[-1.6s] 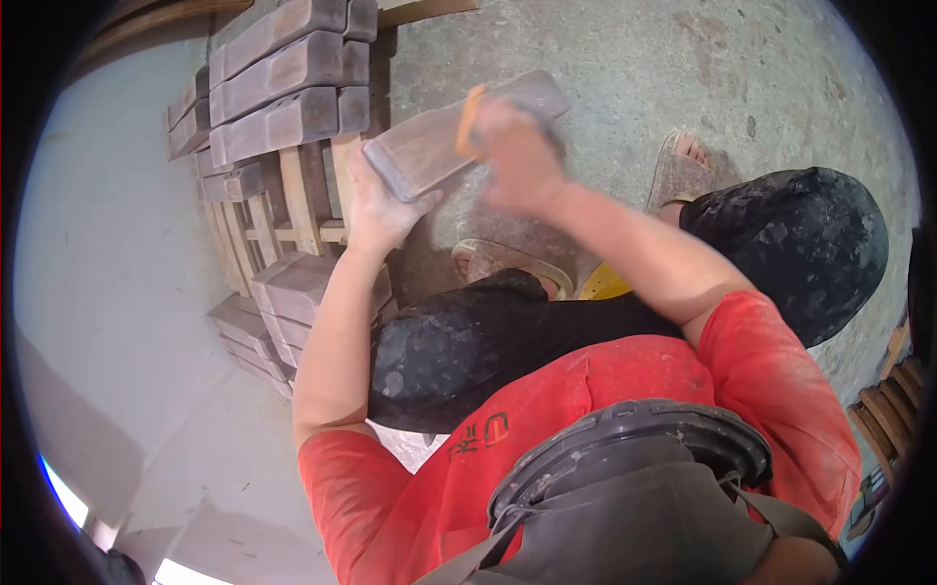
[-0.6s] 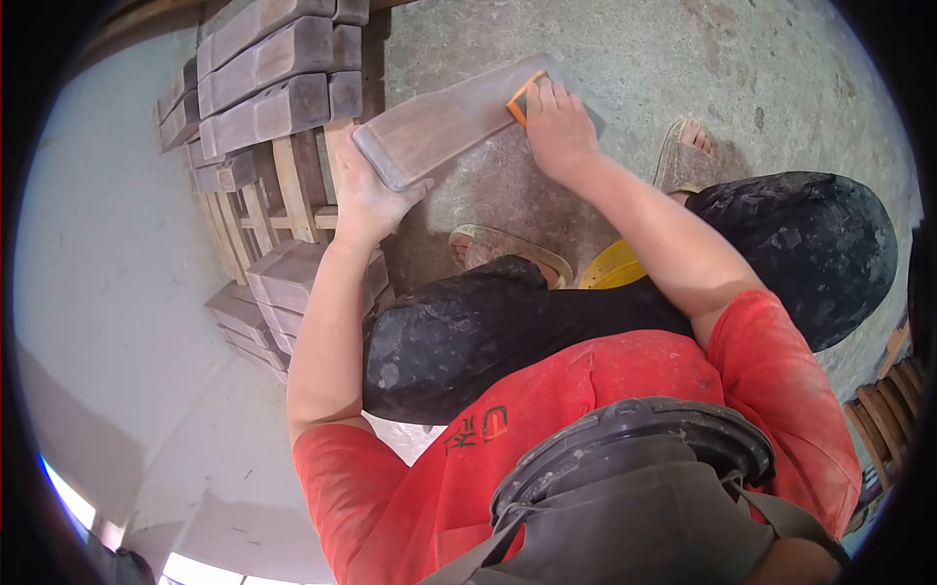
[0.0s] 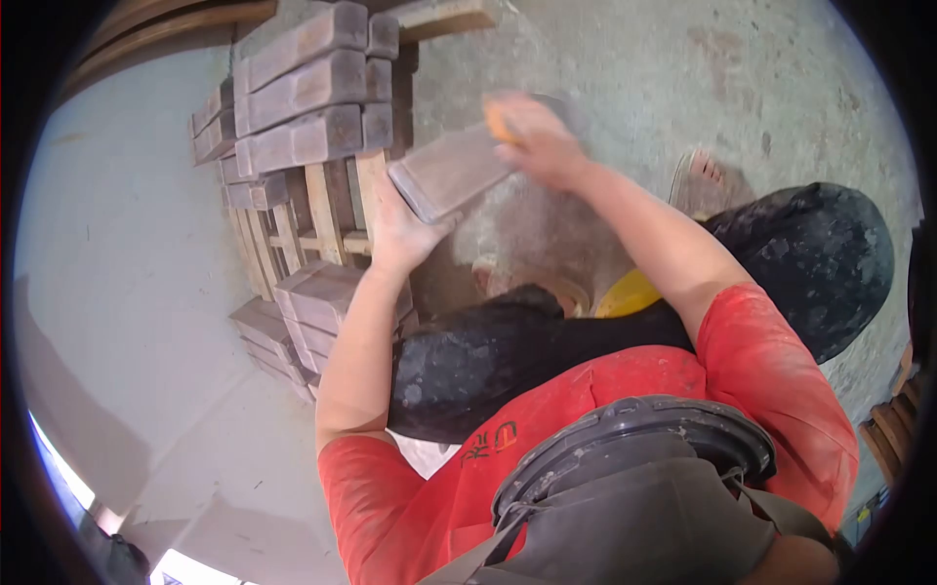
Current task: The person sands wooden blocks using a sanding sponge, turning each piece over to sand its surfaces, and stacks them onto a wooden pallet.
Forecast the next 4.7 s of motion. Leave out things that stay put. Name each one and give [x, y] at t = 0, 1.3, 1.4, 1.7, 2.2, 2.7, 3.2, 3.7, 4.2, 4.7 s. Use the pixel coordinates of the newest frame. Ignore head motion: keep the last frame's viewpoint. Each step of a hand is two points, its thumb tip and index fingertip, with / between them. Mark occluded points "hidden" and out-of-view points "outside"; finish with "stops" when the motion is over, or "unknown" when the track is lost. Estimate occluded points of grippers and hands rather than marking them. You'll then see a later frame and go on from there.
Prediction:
orange and grey sanding sponge: [512, 120] [527, 136] [565, 127] [434, 154] [448, 180] [464, 149] [479, 147] [429, 126] [335, 96] [540, 86]
curved brown wooden block: [468, 164] [480, 158] [488, 159] [487, 144] [479, 139] [467, 150] [466, 161] [519, 140] [364, 76] [302, 191]
left hand: [455, 213]/[405, 163] [456, 227]/[392, 168] [453, 217]/[390, 171] [456, 184]/[402, 144] [431, 174]/[387, 145] [432, 192]/[372, 155] [447, 210]/[379, 155] [503, 231]/[441, 179] [373, 225]/[298, 179] [275, 225]/[266, 220]
right hand: [495, 156]/[500, 107] [514, 148]/[513, 127] [553, 120]/[555, 111] [424, 188]/[418, 132] [433, 243]/[395, 187] [442, 180]/[429, 131] [462, 169]/[460, 123] [548, 131]/[510, 149] [349, 147]/[344, 92] [554, 100]/[545, 79]

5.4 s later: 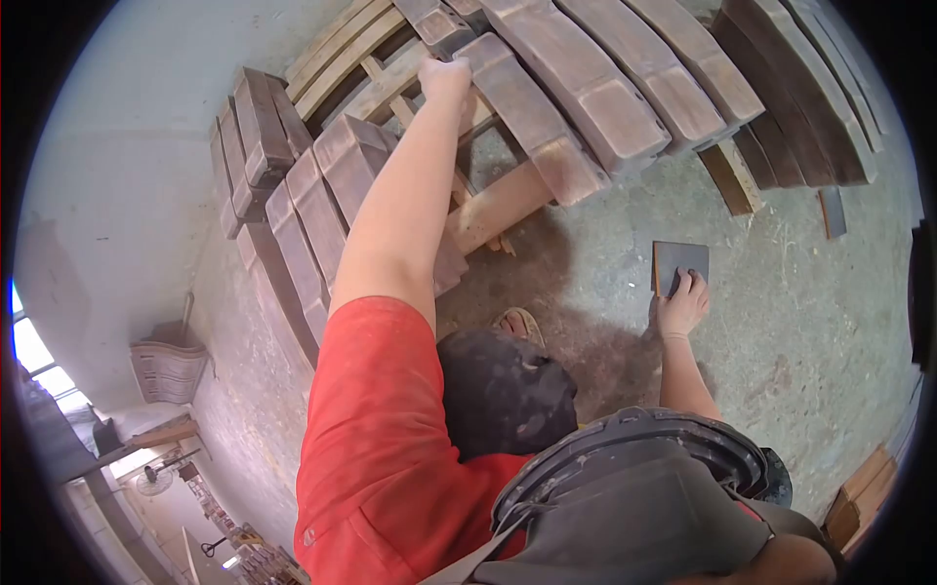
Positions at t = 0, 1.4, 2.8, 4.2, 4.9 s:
orange and grey sanding sponge: [679, 269] [739, 303] [726, 378] [700, 339] [662, 321]
curved brown wooden block: [527, 114] [554, 139] stops
curved brown wooden block: [432, 22] [613, 273] [681, 345] [655, 333] [670, 348]
left hand: [465, 60]/[443, 58] [476, 353]/[500, 277] [652, 367]/[696, 304] [655, 364]/[642, 300] [652, 387]/[699, 318]
right hand: [670, 290]/[684, 266] [737, 311]/[751, 300] [697, 394]/[738, 375] [678, 324]/[689, 319] [649, 316]/[667, 302]

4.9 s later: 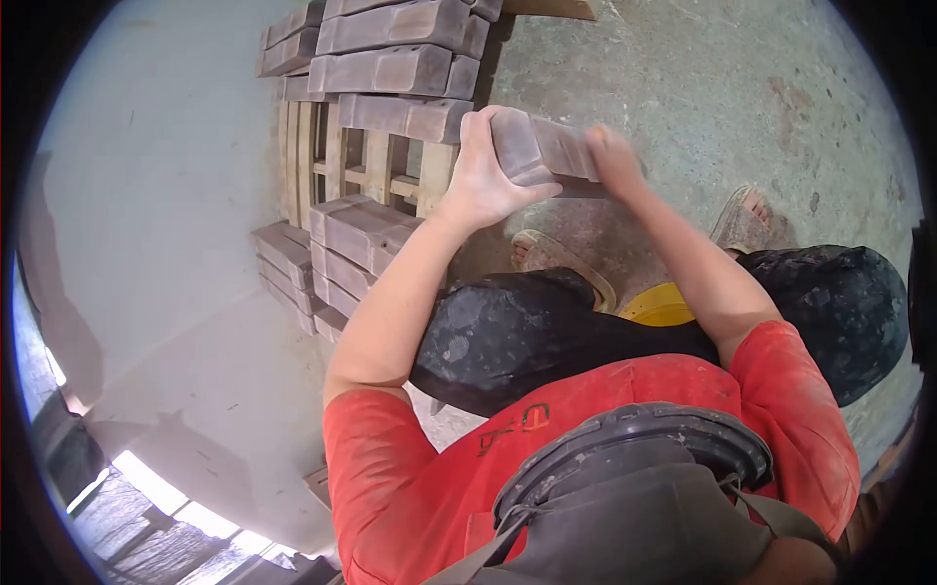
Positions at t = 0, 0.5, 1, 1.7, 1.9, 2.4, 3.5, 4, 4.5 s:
orange and grey sanding sponge: [599, 143] [504, 137] [519, 142] [524, 144] [597, 123] [487, 150] [606, 124] [580, 161] [590, 142]
curved brown wooden block: [545, 149] [527, 164] [560, 156] [544, 155] [526, 158] [530, 151] [517, 152] [532, 167] [542, 158]
left hand: [552, 188]/[504, 110] [546, 174]/[494, 111] [531, 201]/[482, 112] [504, 207]/[453, 147] [503, 198]/[455, 139] [503, 165]/[452, 133] [493, 200]/[442, 129] [496, 211]/[461, 155] [527, 198]/[488, 125]
right hand: [578, 149]/[592, 127] [514, 148]/[486, 113] [503, 192]/[499, 126] [500, 162]/[500, 126] [582, 134]/[580, 112] [484, 172]/[467, 121] [587, 115]/[602, 108] [555, 183]/[572, 148] [568, 153]/[579, 121]

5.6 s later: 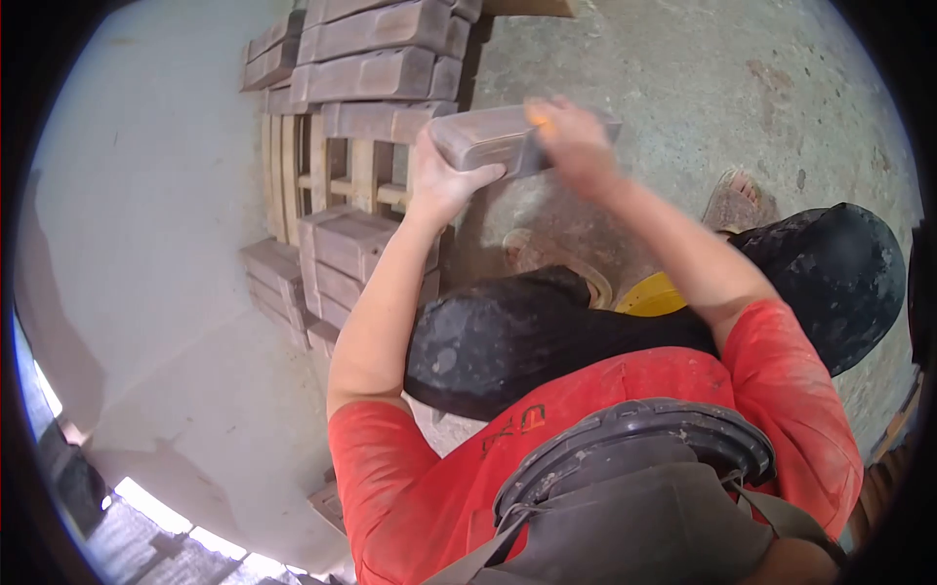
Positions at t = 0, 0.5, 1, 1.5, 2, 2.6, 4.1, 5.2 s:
orange and grey sanding sponge: [542, 135] [476, 124] [607, 122] [594, 141] [497, 69] [551, 57] [555, 67] [613, 103]
curved brown wooden block: [509, 140] [535, 115] [513, 144] [532, 113] [302, 157] [356, 120] stops
curved brown wooden block: [281, 101] [281, 101] [281, 101] [281, 101] [281, 101] [281, 101] [231, 167] [605, 134]
left hand: [499, 170]/[442, 122] [494, 167]/[445, 124] [472, 151]/[444, 145] [506, 249]/[473, 162] [306, 171]/[295, 154] [321, 141]/[310, 151] [230, 199]/[245, 190] [606, 189]/[546, 72]
right hand: [541, 142]/[534, 107] [457, 157]/[449, 111] [601, 130]/[604, 111] [558, 101]/[549, 96] [498, 89]/[498, 58] [559, 74]/[545, 41] [551, 87]/[541, 57] [594, 164]/[598, 68]

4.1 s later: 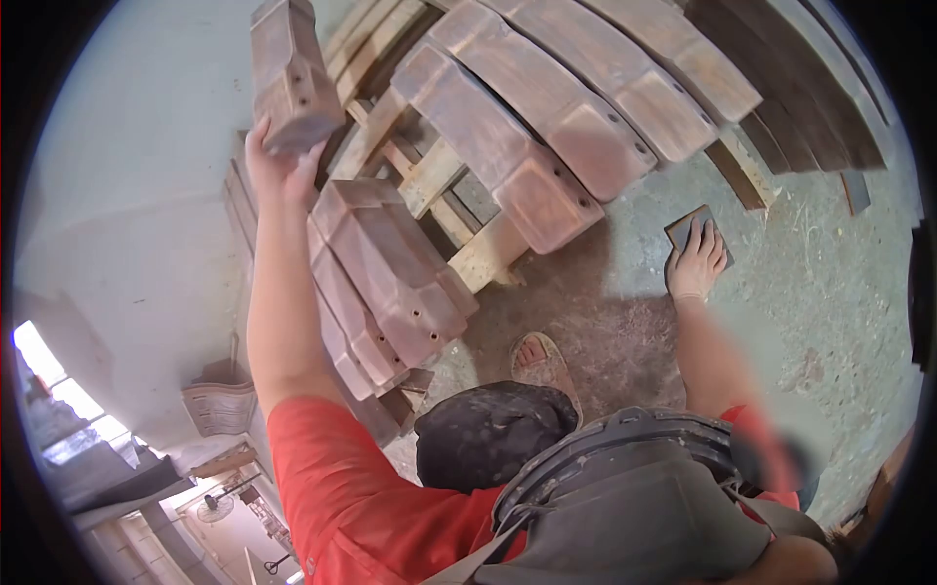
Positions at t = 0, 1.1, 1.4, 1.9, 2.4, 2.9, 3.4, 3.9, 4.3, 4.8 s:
orange and grey sanding sponge: [698, 238] [736, 401] [739, 415] [771, 395] [733, 398] [710, 352] [715, 336] [706, 360] [691, 394] [704, 358]
curved brown wooden block: [293, 73] [721, 480] [745, 405] [732, 429] [719, 451] [707, 458] [717, 453] [701, 445] [696, 434] [685, 417]
left hand: [264, 118]/[290, 108] [678, 461]/[741, 384] [711, 392]/[760, 311] [712, 391]/[764, 340] [667, 407]/[748, 367] [645, 408]/[728, 372] [644, 406]/[724, 368] [659, 416]/[702, 356] [660, 389]/[690, 316] [664, 392]/[673, 279]
right hand: [679, 248]/[698, 220] [686, 434]/[754, 365] [701, 429]/[761, 398] [736, 413]/[778, 388] [682, 416]/[740, 398] [702, 359]/[718, 333] [711, 337]/[720, 321] [691, 359]/[707, 324] [663, 410]/[708, 366] [684, 369]/[715, 341]

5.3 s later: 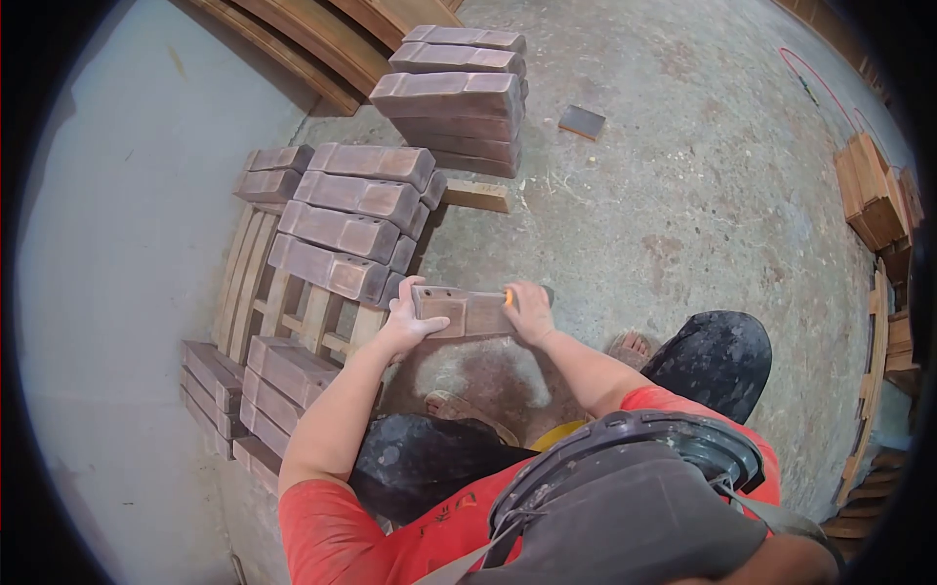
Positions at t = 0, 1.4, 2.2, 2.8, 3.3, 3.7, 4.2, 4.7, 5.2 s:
orange and grey sanding sponge: [514, 298] [478, 295] [452, 296] [506, 291] [520, 283] [463, 285] [472, 314] [494, 308] [414, 318]
curved brown wooden block: [471, 312] [474, 307] [512, 313] [481, 307] [493, 292] [462, 291] [456, 309] [445, 320] [470, 313]
left hand: [448, 323]/[419, 280] [483, 310]/[453, 254] [466, 337]/[460, 270] [456, 343]/[425, 282] [495, 323]/[479, 260] [477, 307]/[462, 251] [443, 339]/[421, 282] [435, 348]/[406, 301] [435, 343]/[415, 294]
right hand: [503, 309]/[508, 284] [481, 315]/[469, 287] [447, 313]/[453, 275] [495, 301]/[503, 276] [504, 286]/[515, 268] [465, 299]/[454, 259] [471, 345]/[456, 307] [480, 320]/[476, 293] [418, 345]/[411, 300]

